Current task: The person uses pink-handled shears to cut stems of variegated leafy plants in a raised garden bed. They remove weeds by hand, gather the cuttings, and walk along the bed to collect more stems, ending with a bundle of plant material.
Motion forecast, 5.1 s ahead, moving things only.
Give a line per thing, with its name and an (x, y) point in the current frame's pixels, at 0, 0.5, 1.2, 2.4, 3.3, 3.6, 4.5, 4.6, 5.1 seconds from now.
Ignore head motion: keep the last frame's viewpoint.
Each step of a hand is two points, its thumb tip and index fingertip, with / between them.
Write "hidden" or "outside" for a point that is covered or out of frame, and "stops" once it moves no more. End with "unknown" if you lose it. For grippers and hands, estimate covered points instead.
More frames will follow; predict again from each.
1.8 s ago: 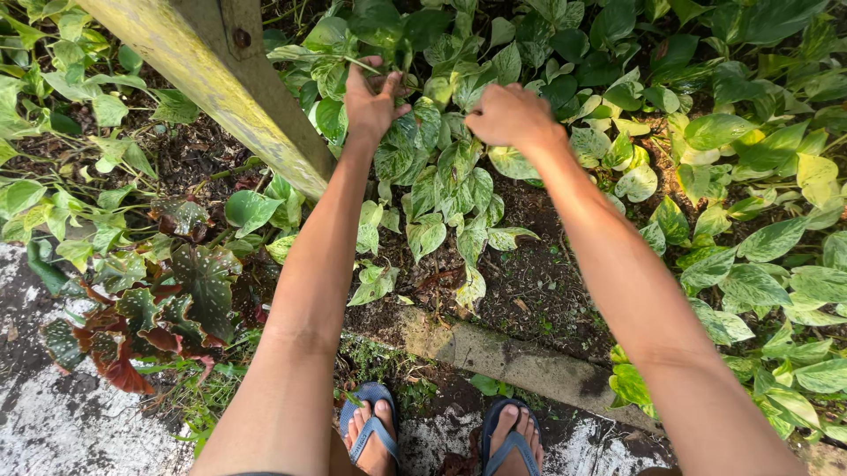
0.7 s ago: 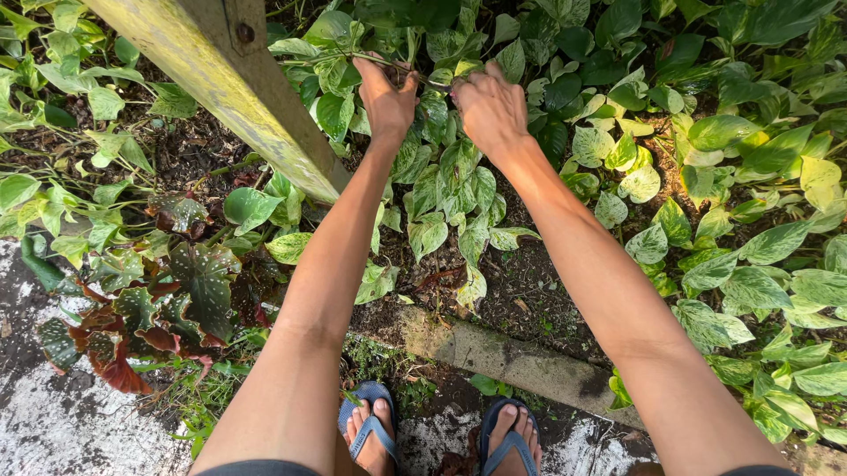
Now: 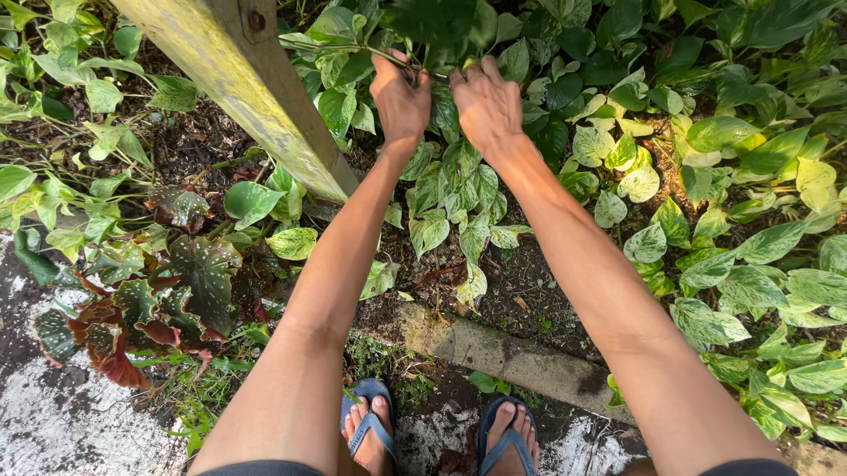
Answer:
pink-handled knife: hidden (433, 67) (465, 37) (593, 252) (709, 355) outside outside outside (650, 415)
single vine cutting with green leaves: (392, 57) (396, 57) (427, 54) (556, 257) (640, 360) (735, 473) hidden hidden hidden
left hand: (421, 69)/(398, 55) (421, 70)/(402, 57) (469, 91)/(455, 71) (506, 348)/(523, 335) (525, 376)/(561, 348) (532, 371)/(549, 362) (514, 313)/(536, 298) (505, 297)/(531, 279) (466, 261)/(487, 229)
right hand: (465, 81)/(469, 67) (462, 80)/(458, 57) (491, 60)/(494, 46) (581, 291)/(554, 269) (657, 363)/(659, 366) outside outside outside (626, 407)/(621, 391)

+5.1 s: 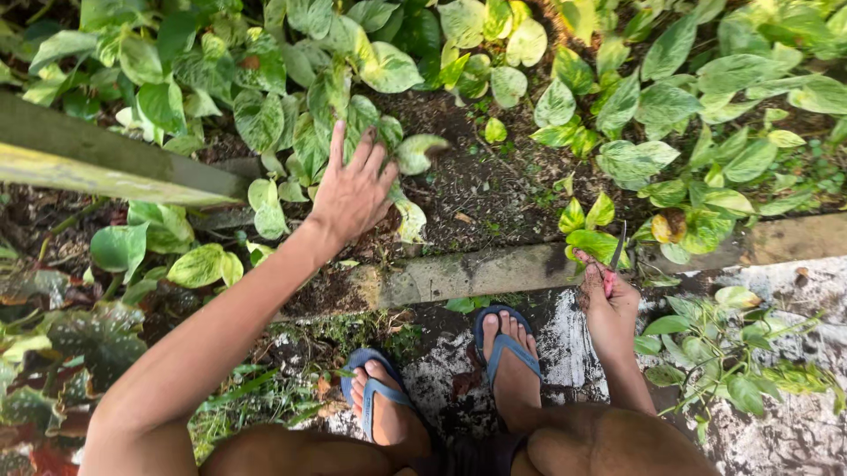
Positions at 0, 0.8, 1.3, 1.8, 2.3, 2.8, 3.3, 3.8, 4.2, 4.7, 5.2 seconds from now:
pink-handled knife: (611, 268) (500, 236) (509, 238) (510, 236) (512, 236) (512, 237) (514, 235) (538, 225) (592, 223) (685, 186) (807, 103)
left hand: (384, 201)/(390, 159) (292, 117)/(317, 106) (276, 75)/(290, 61) (340, 164)/(308, 115) (305, 138)/(275, 130) (325, 126)/(276, 72) (400, 184)/(414, 132) (490, 122)/(479, 77) (490, 89)/(484, 80) (517, 157)/(517, 132) (531, 216)/(534, 200)
right hand: (588, 271)/(580, 258) (494, 257)/(483, 243) (500, 254)/(486, 242) (501, 252)/(486, 241) (502, 251)/(487, 241) (502, 254)/(488, 242) (505, 249)/(489, 240) (529, 238)/(509, 232) (578, 235)/(557, 228) (656, 197)/(638, 188) (762, 100)/(753, 100)

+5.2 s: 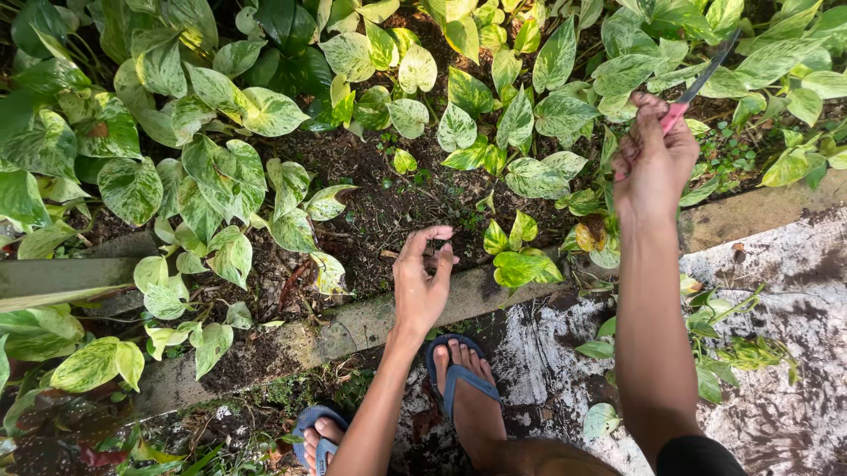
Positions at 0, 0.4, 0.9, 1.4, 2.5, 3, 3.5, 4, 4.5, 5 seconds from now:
pink-handled knife: (684, 102) (542, 134) (545, 225) (506, 237) (504, 241) (500, 241) (507, 241) (710, 224) (806, 75) (718, 127)
left hand: (445, 248)/(447, 230) (438, 242)/(440, 223) (368, 97)/(354, 65) (327, 43)/outside outside (313, 38)/(300, 13) (453, 155)/(457, 105) (490, 213)/(503, 165) (486, 225)/(499, 200) (494, 219)/(511, 197)
right hand: (644, 103)/(635, 104) (529, 148)/(508, 145) (531, 232)/(507, 224) (498, 247)/(477, 235) (493, 250)/(473, 238) (489, 253)/(468, 242) (496, 249)/(472, 240) (693, 213)/(671, 211) (777, 61)/(783, 61) (701, 109)/(697, 123)

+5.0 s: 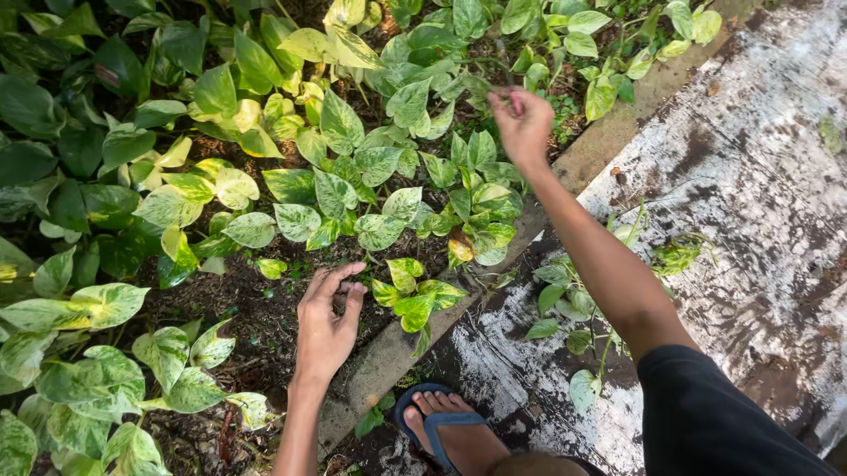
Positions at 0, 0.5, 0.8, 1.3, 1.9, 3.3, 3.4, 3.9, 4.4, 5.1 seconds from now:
pink-handled knife: (515, 100) (616, 160) (687, 302) (633, 315) (753, 284) hidden hidden hidden hidden hidden
bundle of leafy vine cuttings: (582, 301) (582, 301) (582, 301) (600, 284) (694, 239) hidden hidden hidden hidden hidden
left hand: (355, 287)/(360, 260) (374, 303)/(376, 273) (556, 308)/(540, 269) (611, 300)/(581, 254) (717, 232)/(658, 269) unknown
right hand: (493, 93)/(498, 105) (602, 149)/(586, 147) (673, 297)/(664, 302) (623, 309)/(609, 308) (749, 270)/(720, 266) unknown

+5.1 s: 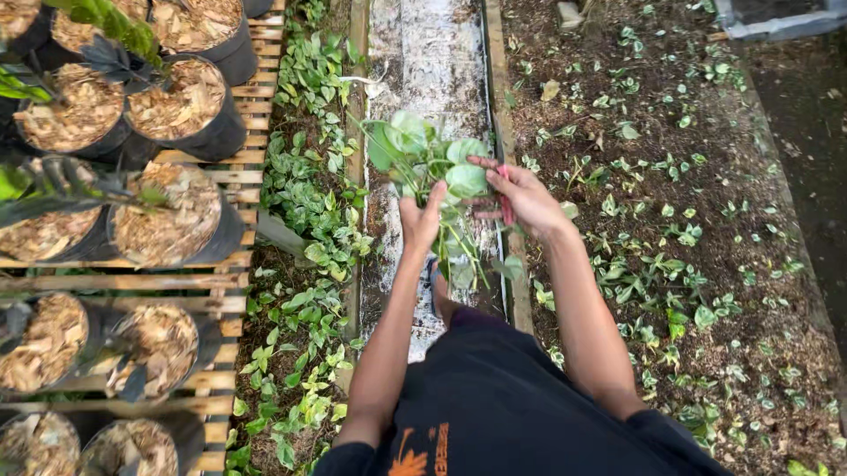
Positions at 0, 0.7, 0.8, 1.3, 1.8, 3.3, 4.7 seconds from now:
pink-handled knife: (503, 178) outside outside outside outside outside outside
bundle of leafy vine cuttings: (430, 182) outside outside outside outside outside outside
left hand: (440, 187)/(439, 194) outside outside outside outside outside outside
right hand: (489, 173)/(470, 164) outside outside outside outside outside outside

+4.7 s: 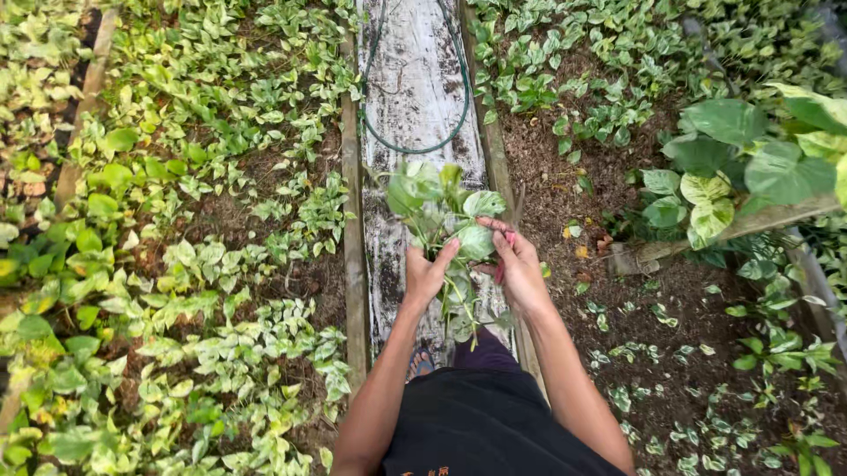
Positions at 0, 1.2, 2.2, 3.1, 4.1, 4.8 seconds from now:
pink-handled knife: (508, 237) outside outside outside outside outside
bundle of leafy vine cuttings: (445, 225) outside outside outside outside outside
left hand: (455, 243)/(454, 239) outside outside outside outside outside
right hand: (497, 233)/(480, 222) outside outside outside outside outside

